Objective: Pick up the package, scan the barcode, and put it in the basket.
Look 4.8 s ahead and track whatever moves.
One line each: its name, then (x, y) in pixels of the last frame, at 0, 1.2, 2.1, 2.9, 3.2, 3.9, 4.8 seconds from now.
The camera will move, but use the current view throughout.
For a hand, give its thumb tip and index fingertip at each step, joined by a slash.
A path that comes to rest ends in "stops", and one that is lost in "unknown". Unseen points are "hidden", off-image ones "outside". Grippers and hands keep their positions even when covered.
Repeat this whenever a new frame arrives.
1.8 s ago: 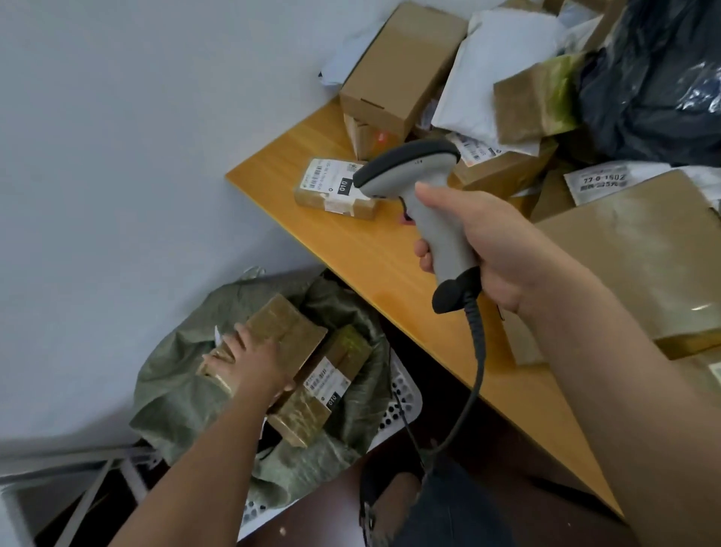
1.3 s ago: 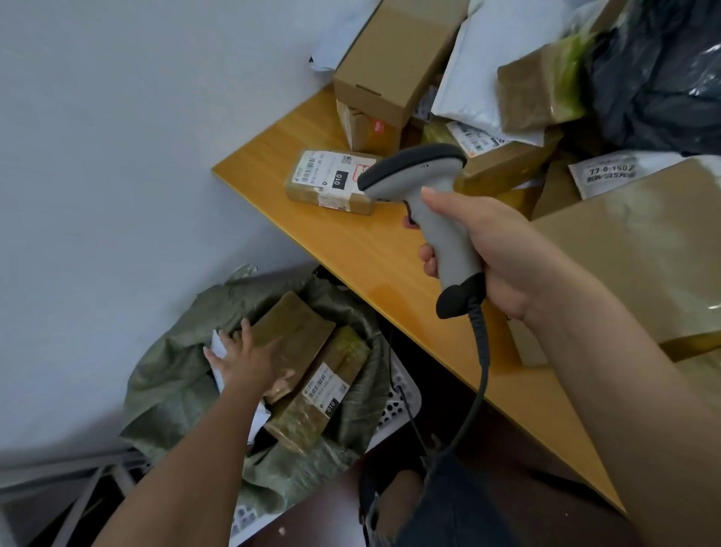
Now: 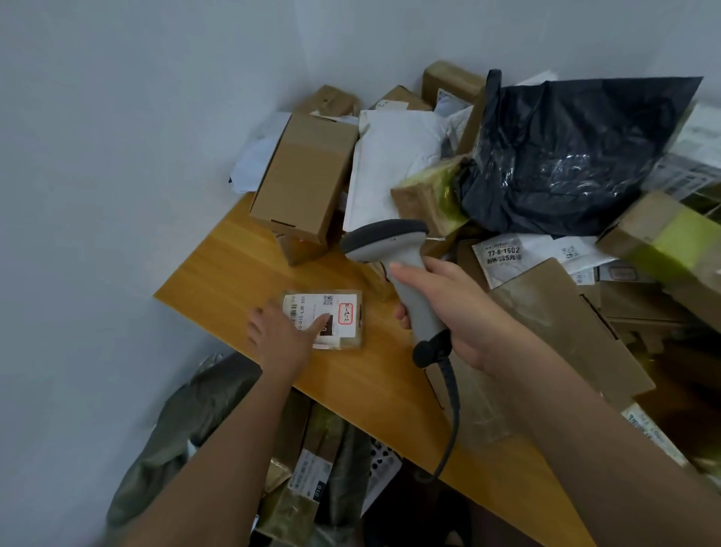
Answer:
gray barcode scanner: (406, 276) (360, 307) (411, 252) (415, 382) (275, 500) (243, 477) (458, 471)
small box with white label: (322, 319) (295, 328) (212, 323) (205, 396) (94, 518) (180, 534) (203, 520)
left hand: (326, 314)/(277, 302) (326, 373)/(296, 325) (241, 359)/(224, 337) (233, 426)/(215, 410) (127, 544)/(113, 527) (182, 546)/(172, 541) (266, 458)/(240, 429)
right hand: (389, 264)/(384, 272) (332, 325)/(346, 280) (365, 187)/(341, 269) (370, 354)/(342, 373) (187, 530)/(238, 484) (209, 478)/(229, 468) (416, 455)/(416, 452)

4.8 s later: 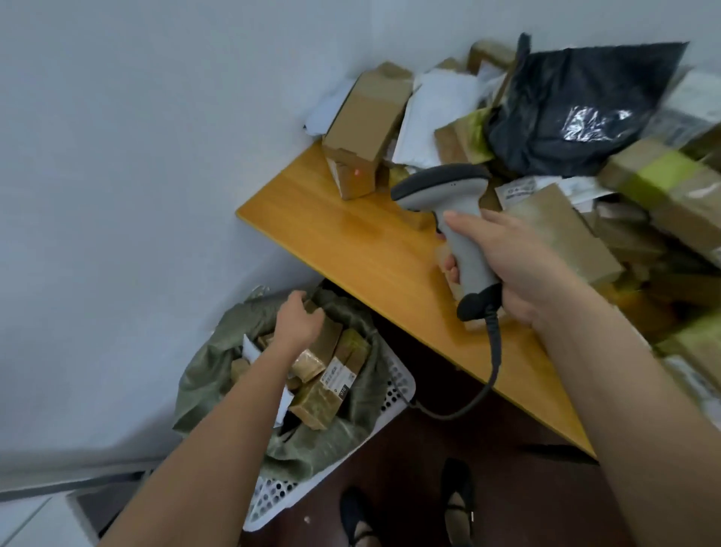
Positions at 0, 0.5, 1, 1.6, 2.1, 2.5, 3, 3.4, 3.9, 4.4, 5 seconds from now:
gray barcode scanner: (460, 228) (686, 221) (626, 245) (557, 252) (533, 278) (524, 267) (512, 182) (468, 95) (495, 4) outside (366, 205)
wide flat cardboard box: (541, 242) (609, 239) (600, 233) (514, 280) (451, 284) (435, 284) (378, 232) (392, 168) (390, 164) (365, 189) (215, 346)
left hand: (320, 307)/(301, 292) (549, 295)/(507, 237) (538, 309)/(495, 248) (464, 349)/(449, 292) (379, 357)/(393, 308) (369, 360)/(384, 305) (338, 273)/(322, 264) (321, 246)/(328, 232) (320, 238)/(327, 227) (314, 252)/(316, 240) (225, 362)/(211, 366)
right hand: (437, 211)/(436, 224) (663, 204)/(660, 199) (605, 237)/(609, 225) (537, 249)/(541, 237) (514, 274)/(520, 265) (505, 264)/(509, 255) (508, 158)/(490, 179) (459, 50)/(435, 107) outside/(448, 13) outside (335, 219)/(343, 220)

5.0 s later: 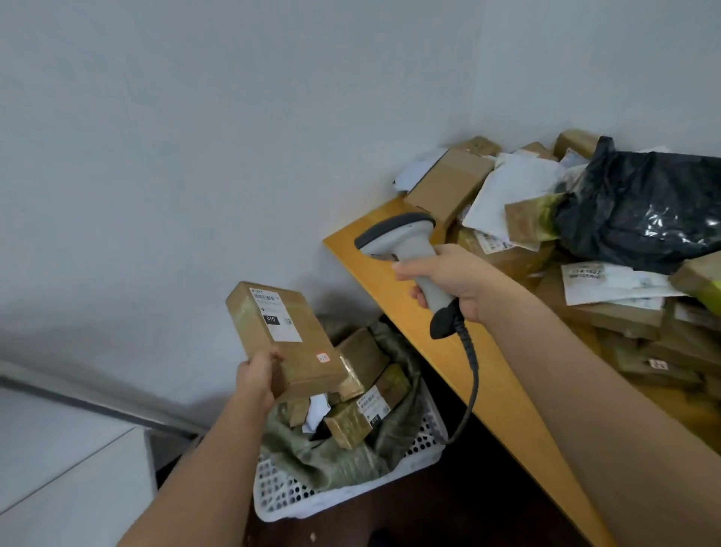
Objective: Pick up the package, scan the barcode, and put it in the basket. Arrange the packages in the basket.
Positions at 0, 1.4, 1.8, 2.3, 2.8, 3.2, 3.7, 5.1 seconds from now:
gray barcode scanner: (419, 262) (410, 407) (416, 408) (415, 408) (421, 403) (418, 393) (412, 397) (392, 384)
wide flat cardboard box: (286, 338) (304, 381) (319, 380) (322, 379) (301, 379) (293, 379) (298, 384) (342, 384)
green woven sack: (338, 406) (338, 406) (338, 406) (338, 406) (320, 383) (316, 382) stops
left hand: (287, 355)/(276, 356) (315, 404)/(307, 412) (321, 405)/(317, 405) (321, 404)/(315, 406) (307, 401)/(294, 416) (303, 407)/(289, 411) (316, 418)/(290, 422) (361, 425)/(338, 416)
right hand: (392, 268)/(399, 269) (394, 423)/(400, 411) (403, 417)/(405, 411) (401, 415)/(399, 405) (398, 404)/(403, 404) (399, 407)/(400, 403) (391, 397)/(391, 399) (378, 403)/(382, 399)

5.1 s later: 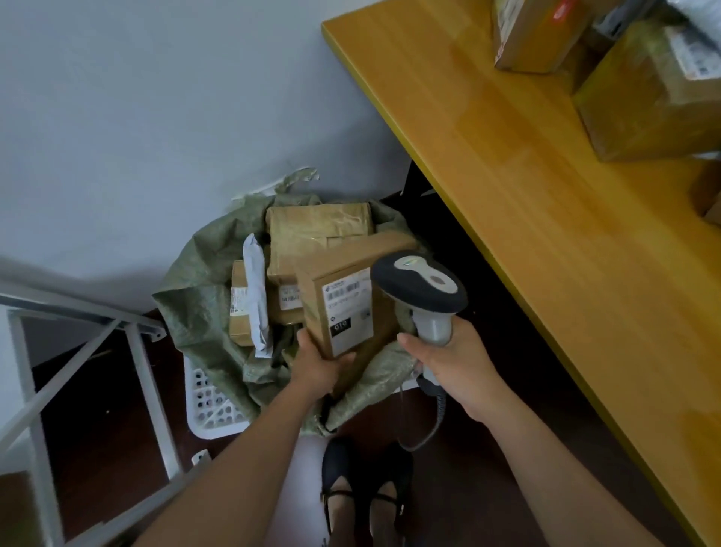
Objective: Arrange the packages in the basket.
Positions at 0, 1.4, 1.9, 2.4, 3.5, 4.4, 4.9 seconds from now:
gray barcode scanner: (426, 307) (379, 214) (395, 224) (400, 213) (469, 116) (497, 115) (478, 199)
wide flat cardboard box: (351, 305) (356, 258) stops
green woven sack: (293, 310) (256, 296) (257, 299) (267, 309) (269, 265) (287, 273) (291, 302)
left hand: (352, 353)/(316, 334) (134, 216)/(129, 223) (116, 241)/(123, 236) (190, 240)/(185, 251) (47, 67)/(54, 76) (127, 161)/(75, 140) (181, 327)/(200, 300)
right hand: (398, 334)/(402, 328) (358, 241)/(366, 234) (376, 265)/(379, 252) (377, 238)/(385, 247) (444, 165)/(449, 167) (465, 163)/(477, 170) (453, 227)/(460, 239)

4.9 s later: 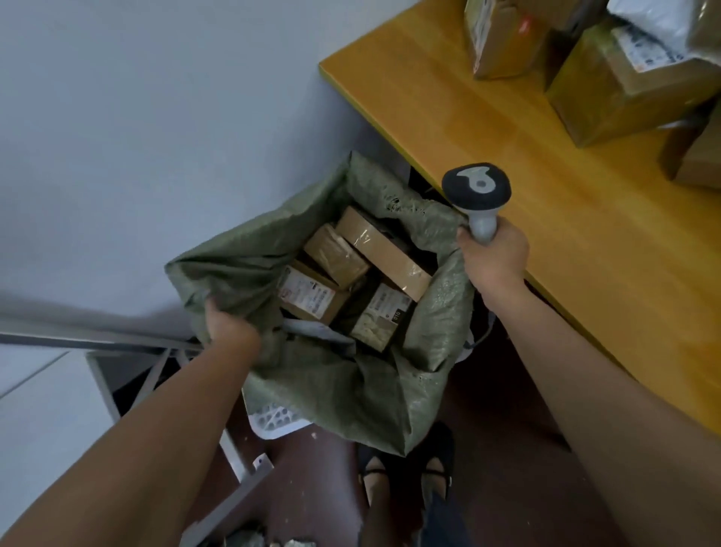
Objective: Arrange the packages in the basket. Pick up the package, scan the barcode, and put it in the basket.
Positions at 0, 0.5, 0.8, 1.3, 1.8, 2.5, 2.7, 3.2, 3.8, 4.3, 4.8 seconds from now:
gray barcode scanner: (478, 200) (462, 220) (458, 256) outside outside outside outside outside outside hidden hidden
green woven sack: (336, 307) (334, 318) (334, 318) (357, 326) stops
taped box with yellowish barcode sticker: hidden hidden hidden outside outside outside outside outside outside (710, 82) outside
left hand: (246, 342)/(254, 318) (253, 292)/(239, 252) (257, 303)/(252, 286) (366, 210)/(353, 208) outside outside outside outside/(709, 345) outside/(670, 324) (692, 143)/(632, 147) (715, 86)/(640, 93)
right hand: (461, 225)/(468, 233) (446, 246)/(453, 253) (441, 280)/(447, 281) (664, 155)/(661, 170) outside outside outside outside outside unknown

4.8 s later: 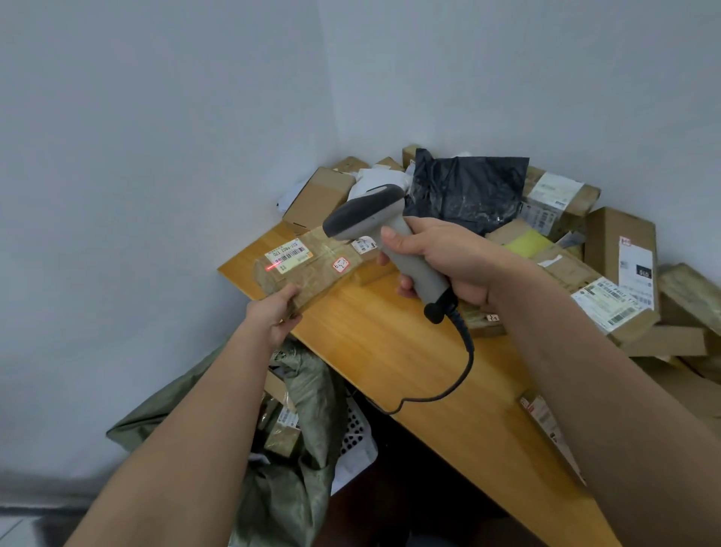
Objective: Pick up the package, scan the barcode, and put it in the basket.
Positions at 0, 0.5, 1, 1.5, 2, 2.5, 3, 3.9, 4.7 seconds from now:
gray barcode scanner: (397, 242) (421, 231) (401, 246) (336, 296) (342, 298) (342, 249) (377, 201) (379, 216) (379, 238)
taped box with yellowish barcode sticker: (306, 266) (313, 266) (304, 283) (220, 420) (253, 436) (264, 416) stops
long brown cardboard box: (319, 199) (319, 199) (319, 199) (319, 199) (319, 199) (319, 199) (321, 198) (311, 210) (334, 241)
left hand: (302, 288)/(292, 289) (311, 288)/(298, 292) (300, 306)/(291, 310) (217, 421)/(212, 439) (232, 416)/(228, 426) (240, 316)/(239, 321) (326, 226)/(294, 198) (295, 206)/(319, 219) (312, 263)/(316, 259)
right hand: (375, 233)/(374, 244) (397, 220)/(395, 235) (384, 233)/(376, 247) (317, 290)/(317, 291) (328, 293)/(330, 293) (329, 243)/(330, 243) (364, 195)/(364, 195) (360, 214)/(367, 213) (373, 219)/(370, 232)

